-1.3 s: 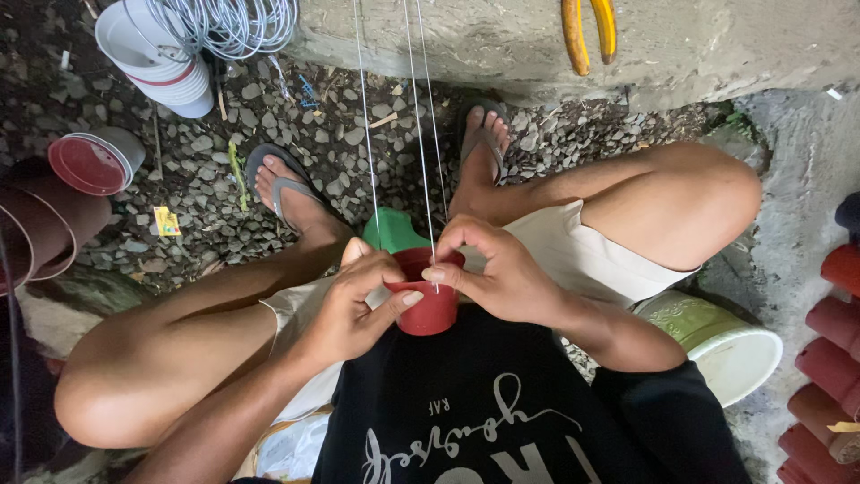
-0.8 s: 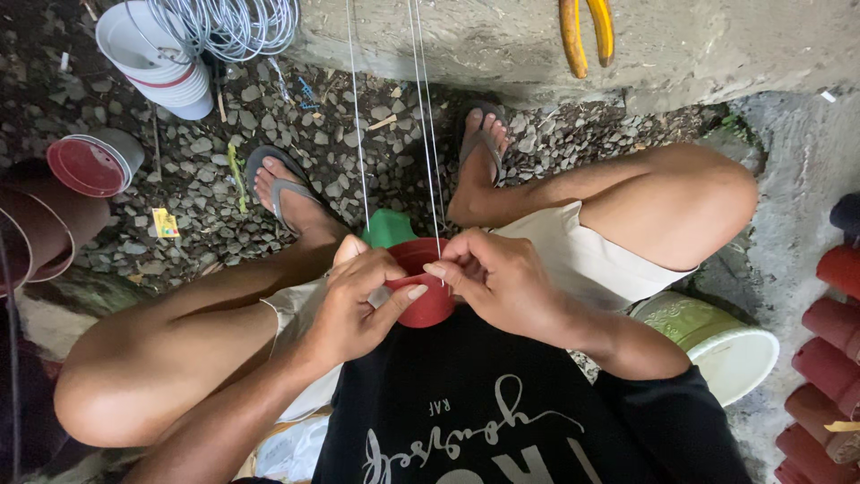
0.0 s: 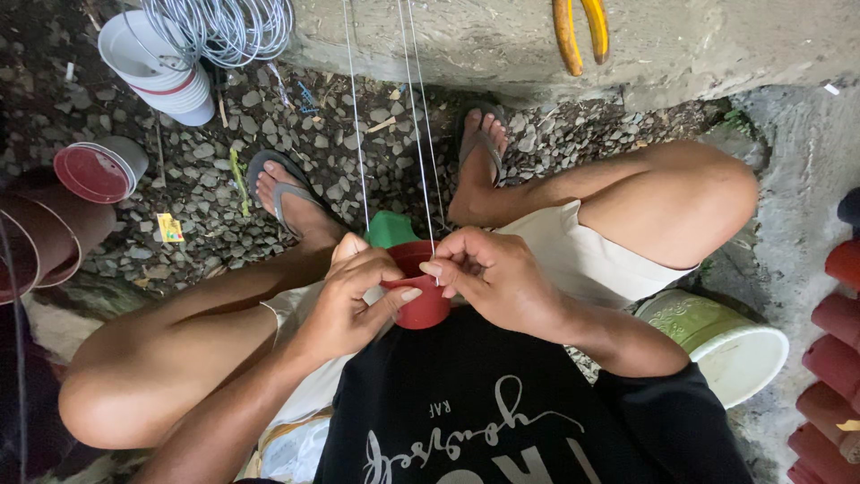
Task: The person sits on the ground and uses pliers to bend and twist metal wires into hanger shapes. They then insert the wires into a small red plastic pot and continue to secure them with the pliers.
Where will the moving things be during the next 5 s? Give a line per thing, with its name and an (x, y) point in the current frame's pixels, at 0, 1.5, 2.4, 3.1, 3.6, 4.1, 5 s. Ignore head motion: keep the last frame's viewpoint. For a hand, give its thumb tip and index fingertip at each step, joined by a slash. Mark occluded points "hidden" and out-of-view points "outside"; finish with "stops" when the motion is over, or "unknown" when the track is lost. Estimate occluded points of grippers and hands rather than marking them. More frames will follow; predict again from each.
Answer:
three-strand metal wire hanger: (417, 134) (397, 115) (393, 143) (403, 145) (403, 144) (404, 142) (411, 140)
yellow-handled pliers: (579, 24) outside (516, 189) (478, 261) (476, 267) (472, 262) (469, 259)
left hand: (414, 297)/(401, 288) (421, 298)/(420, 280) stops
right hand: (432, 269)/(439, 263) (518, 36)/outside (524, 227)/(521, 204) (500, 275)/(489, 268) (498, 287)/(494, 275) (503, 273)/(497, 269) (500, 278)/(517, 254)

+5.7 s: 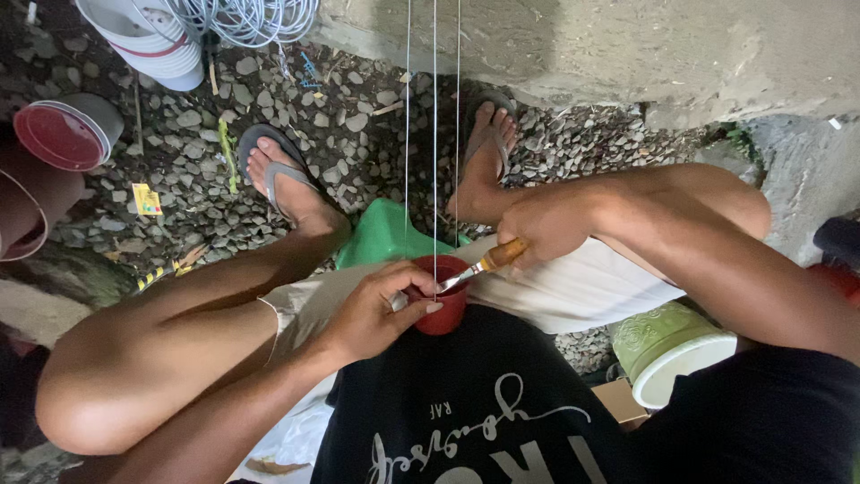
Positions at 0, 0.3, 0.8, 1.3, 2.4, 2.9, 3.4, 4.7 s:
three-strand metal wire hanger: (435, 145) (435, 145) (432, 144) (414, 144) (430, 144) stops
yellow-handled pliers: (484, 265) (477, 267) (480, 267) (481, 270) (486, 279) (484, 280) stops
right hand: (521, 275)/(523, 258) (506, 285)/(511, 268) (509, 290)/(521, 268) (500, 293)/(533, 272) (521, 283)/(502, 280) (508, 295)/(499, 294) (509, 296)/(499, 292) (503, 307)/(504, 298)

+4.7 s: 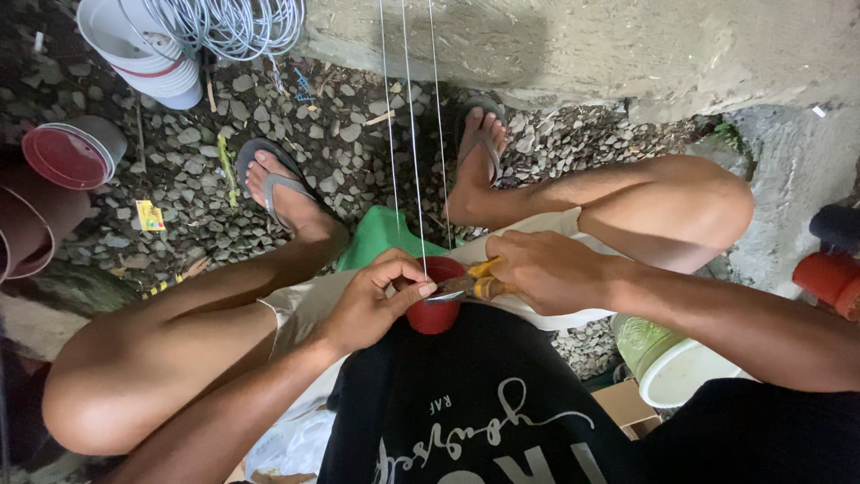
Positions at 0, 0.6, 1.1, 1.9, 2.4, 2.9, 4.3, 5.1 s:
small red plastic pot: (434, 298) (433, 299) (433, 298) (426, 291) (416, 286) (418, 287) (422, 303) (414, 300)
three-strand metal wire hanger: (413, 141) (411, 139) (406, 140) (385, 110) (404, 109) (407, 109) (402, 136) (406, 134)
yellow-handled pliers: (477, 281) (478, 280) (489, 260) (608, 17) stops
left hand: (430, 291)/(428, 286) (428, 291)/(425, 287) (424, 288)/(425, 283) (402, 276)/(404, 270) (367, 253)/(374, 248) (418, 304)/(377, 247) (407, 296)/(404, 289) (425, 301)/(416, 285)
right hand: (496, 299)/(497, 291) (498, 299)/(498, 290) (520, 260)/(514, 254) (450, 171)/(478, 122) (451, 244)/(446, 243) (411, 243)/(426, 247) (407, 280)/(429, 269) (412, 272)/(427, 272)

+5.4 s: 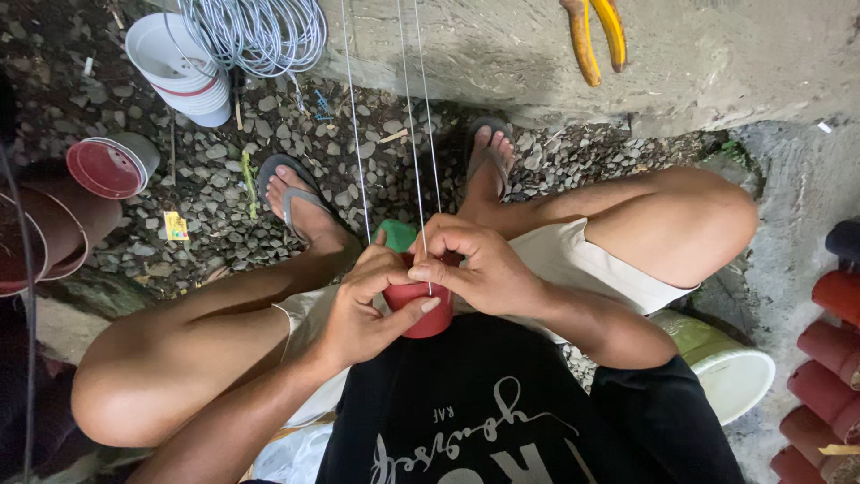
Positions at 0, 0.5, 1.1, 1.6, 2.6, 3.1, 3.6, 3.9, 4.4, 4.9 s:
three-strand metal wire hanger: (413, 138) (418, 135) (416, 137) (416, 137) (410, 142) (404, 146) (401, 159) (411, 165) (416, 165) (418, 164)
yellow-handled pliers: (593, 28) (593, 28) (593, 28) (593, 28) (593, 28) (592, 10) (590, 30) (513, 195) (468, 270) (471, 274)
left hand: (432, 304)/(422, 286) (425, 294)/(418, 283) (421, 292)/(414, 280) (421, 291)/(415, 278) (427, 306)/(416, 292) (427, 309)/(421, 300) (426, 319)/(429, 300) (428, 321)/(425, 299) (430, 322)/(427, 296) (432, 322)/(429, 302)
right hand: (416, 274)/(433, 272) (421, 270)/(441, 260) (432, 275)/(432, 266) (432, 279)/(433, 270) (426, 289)/(435, 276) (524, 69)/(570, 12) (562, 31)/(586, 3) (532, 236)/(538, 220) (512, 279)/(502, 279) (506, 293)/(502, 286)

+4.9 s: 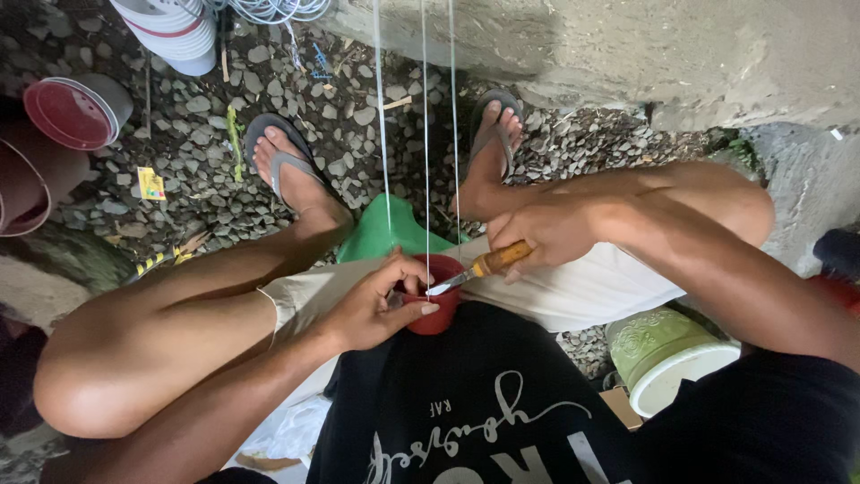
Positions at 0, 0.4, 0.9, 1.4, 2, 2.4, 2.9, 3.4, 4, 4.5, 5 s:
three-strand metal wire hanger: (426, 141) (439, 142) (432, 142) (443, 144) (444, 142) (452, 141) (447, 140) stops
yellow-handled pliers: (480, 268) (480, 269) (482, 266) (482, 268) (483, 270) (486, 268) (485, 270) (493, 270) (486, 280) (485, 290) (487, 289)
left hand: (429, 309)/(428, 289) (432, 306)/(433, 286) (432, 296)/(432, 289) (436, 291)/(430, 291) (437, 293)/(434, 290) (436, 289)/(431, 288) (437, 289)/(442, 280) (436, 289)/(444, 281) (433, 288)/(437, 284) stops
right hand: (509, 286)/(504, 277) (506, 289)/(514, 270) (509, 286)/(517, 271) (501, 289)/(523, 269) (510, 286)/(518, 275) (506, 288)/(529, 267) (509, 285)/(501, 275) (529, 284)/(505, 272) (507, 299)/(500, 287) (511, 313)/(509, 302) (505, 313)/(522, 304)

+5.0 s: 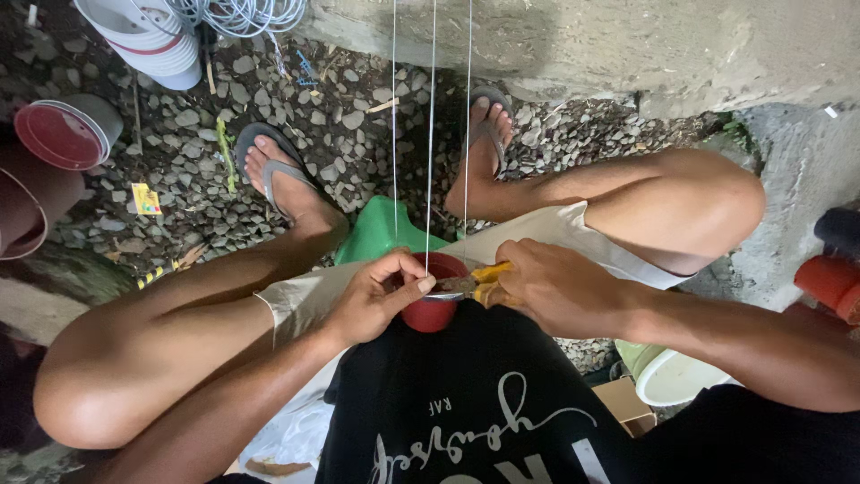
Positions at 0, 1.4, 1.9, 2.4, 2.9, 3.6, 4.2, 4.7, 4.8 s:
right hand: (499, 309)/(516, 298) (507, 299)/(481, 289) (526, 316)/(527, 305) (533, 293)/(496, 292) (523, 301)/(491, 296) (502, 308)/(511, 297) (499, 305)/(497, 292) (511, 301)/(497, 286) (506, 303)/(497, 290)

